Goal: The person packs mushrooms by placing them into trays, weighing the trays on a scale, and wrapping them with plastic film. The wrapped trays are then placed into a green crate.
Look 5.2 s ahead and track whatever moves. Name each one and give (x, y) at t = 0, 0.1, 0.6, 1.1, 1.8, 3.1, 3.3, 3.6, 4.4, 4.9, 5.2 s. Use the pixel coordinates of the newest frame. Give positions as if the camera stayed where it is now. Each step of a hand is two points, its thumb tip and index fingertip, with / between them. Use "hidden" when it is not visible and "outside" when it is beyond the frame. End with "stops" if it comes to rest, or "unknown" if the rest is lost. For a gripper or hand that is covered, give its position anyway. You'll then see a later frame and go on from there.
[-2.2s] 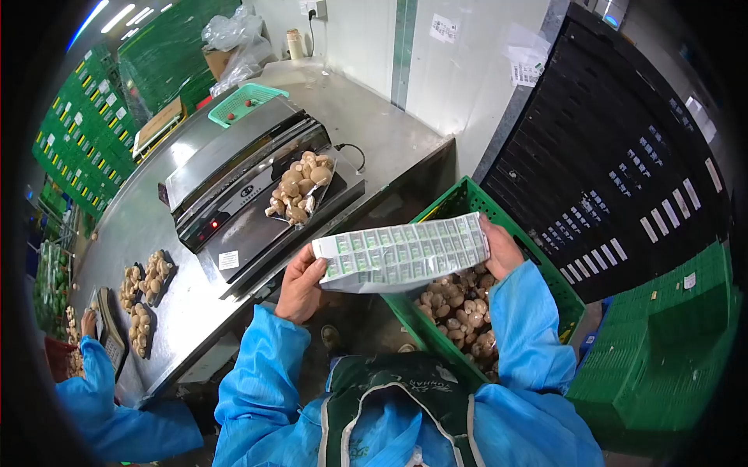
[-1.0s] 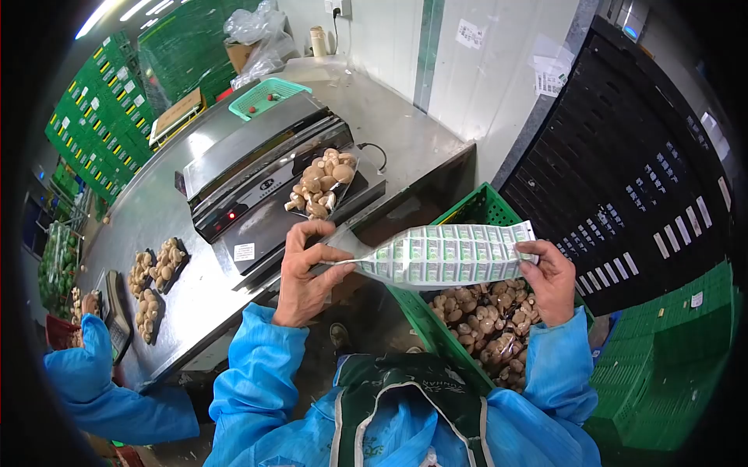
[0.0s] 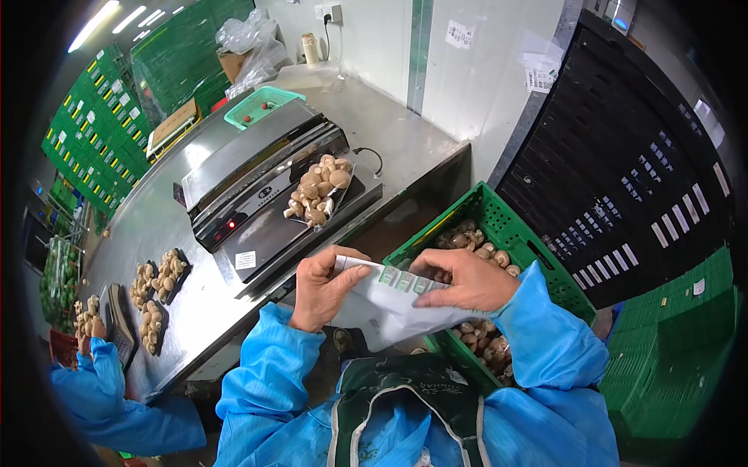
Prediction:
white sheet of green labels: (397, 299) (398, 301) (412, 289) (386, 281) (387, 267) (422, 287) (436, 290) (435, 290) (392, 295) (402, 310) (432, 318)
left hand: (370, 271)/(365, 263) (366, 269)/(361, 263) (385, 270)/(383, 264) (378, 245)/(374, 247) (358, 238)/(352, 241) (381, 268)/(372, 271) (392, 270)/(382, 272) (399, 270)/(388, 272) (381, 273)/(376, 275) (397, 276)/(392, 277) (422, 276)/(418, 279)
right hand: (418, 298)/(417, 281) (421, 302)/(418, 289) (442, 276)/(434, 263) (406, 246)/(399, 237) (486, 228)/(487, 230) (511, 270)/(512, 268) (519, 274)/(515, 268) (512, 277)/(511, 267) (422, 298)/(422, 290) (442, 303)/(440, 294) (464, 307)/(464, 296)

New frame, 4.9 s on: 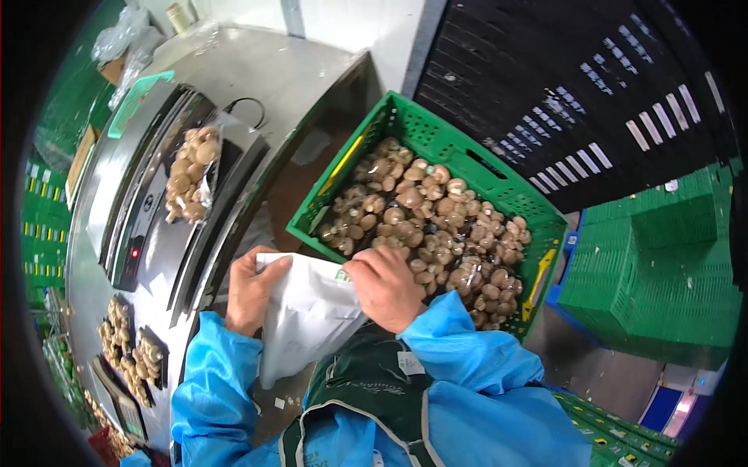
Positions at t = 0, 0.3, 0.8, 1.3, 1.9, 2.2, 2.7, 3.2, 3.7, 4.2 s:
white sheet of green labels: (310, 306) (352, 304) (390, 310) (399, 314) (395, 300) (411, 308) (414, 304) (427, 313) (440, 312) (419, 320)
left hand: (290, 262)/(286, 264) (322, 251)/(319, 255) (341, 261)/(335, 265) (349, 283)/(340, 289) (352, 254)/(338, 223) (409, 274)/(412, 257) (409, 257)/(407, 252) (426, 263)/(421, 259) (417, 279)/(417, 278) (392, 296)/(394, 293)
right hand: (359, 279)/(352, 270) (393, 273)/(387, 262) (494, 220)/(493, 216) (495, 218)/(496, 213) (427, 284)/(428, 280) (439, 280)/(438, 275) (433, 260)/(431, 255) (438, 268)/(439, 260) (525, 230)/(525, 228) (511, 223)/(511, 215)

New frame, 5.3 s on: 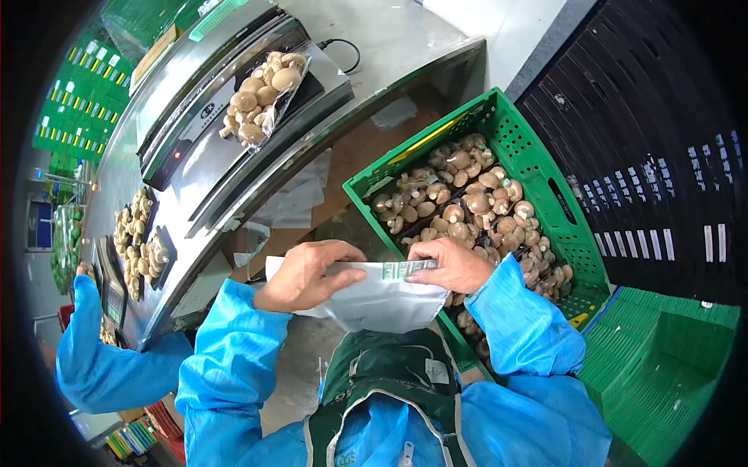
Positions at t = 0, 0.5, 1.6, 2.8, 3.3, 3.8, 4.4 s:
white sheet of green labels: (368, 294) (380, 309) (392, 322) (416, 323) (418, 330) (408, 330) (432, 335)
left hand: (356, 271)/(359, 262) (377, 264)/(376, 257) (380, 275)/(379, 279) (418, 274)/(415, 272) (416, 284)/(414, 282) (390, 281)/(390, 279) (434, 295)/(434, 291)
right hand: (411, 284)/(410, 272) (413, 261)/(404, 250) (464, 220)/(465, 218) (472, 283)/(474, 278) (503, 261)/(508, 253) (520, 290)/(521, 283) (475, 309)/(472, 296)

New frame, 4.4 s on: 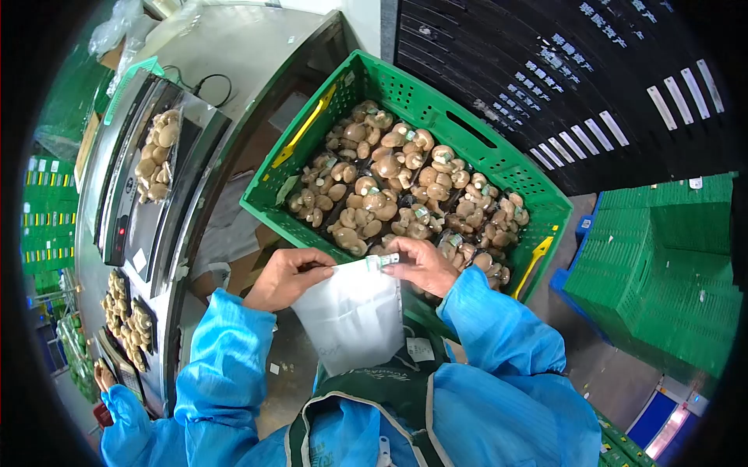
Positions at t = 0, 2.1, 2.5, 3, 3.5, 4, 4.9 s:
white sheet of green labels: (353, 313) (249, 21) (226, 16) (234, 54) stops
black tray of mushrooms: (158, 155) (158, 155) (158, 155) (160, 154) (164, 140) (374, 142) (371, 137)
left hand: (330, 273)/(332, 269) (181, 68)/(190, 61) (193, 52)/(199, 60) (134, 161)/(128, 160) (144, 169)/(135, 148) (199, 180)/(207, 156) (186, 267)/(191, 258)
right hand: (386, 274)/(383, 261) (503, 254)/(505, 246) (479, 247)/(481, 250) (232, 159)/(233, 159) (158, 139)/(176, 137) (374, 130)/(397, 138) (354, 126)/(388, 128)

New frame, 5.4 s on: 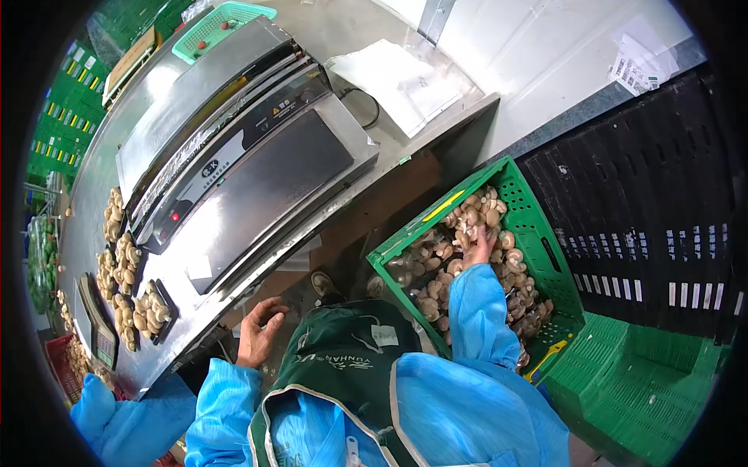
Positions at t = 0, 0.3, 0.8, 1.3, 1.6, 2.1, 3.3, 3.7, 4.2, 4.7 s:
black tray of mushrooms: (152, 312) (152, 312) (152, 312) (152, 312) (152, 312) (127, 308) (170, 120) stops
clear plastic film: hidden hidden hidden hidden hidden hidden (174, 155) (110, 149) (160, 107) (163, 117)
right hand: (481, 225)/(492, 223) (491, 214)/(490, 221) (484, 218)/(503, 219) (460, 214)/(452, 206) (175, 325)/(177, 317) (131, 299)/(136, 276) (235, 94)/(219, 102) (190, 50)/(191, 53) (203, 55)/(176, 62) (192, 72)/(189, 73)

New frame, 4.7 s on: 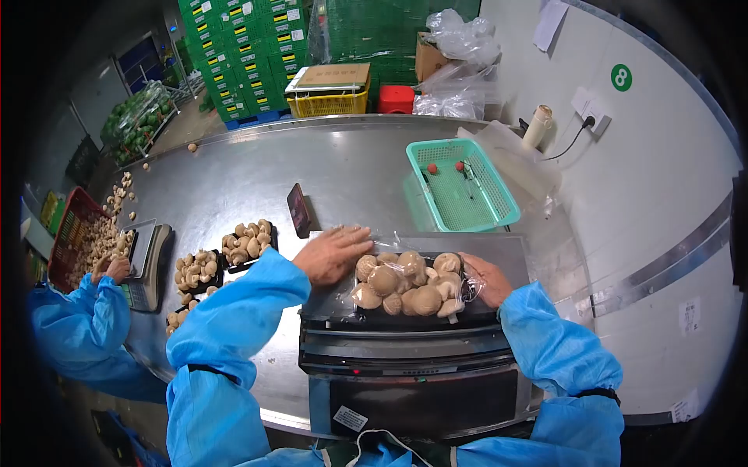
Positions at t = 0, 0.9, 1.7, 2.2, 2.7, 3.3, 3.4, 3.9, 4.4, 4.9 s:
black tray of mushrooms: (408, 285) (416, 326) (399, 397) (411, 437) (400, 461) outside outside outside outside outside
clear plastic film: (408, 280) (416, 322) (405, 399) (416, 440) (406, 466) outside outside outside outside outside
left hand: (346, 263)/(369, 240) (350, 312)/(365, 314) (324, 402)/(338, 393) (352, 414)/(343, 424) (404, 463)/(405, 459) outside outside outside outside (341, 465)/(344, 456)
right hand: (464, 268)/(454, 256) (480, 302)/(467, 305) (469, 391)/(460, 399) (486, 444)/(480, 449) (408, 461)/(401, 453) outside outside outside outside outside

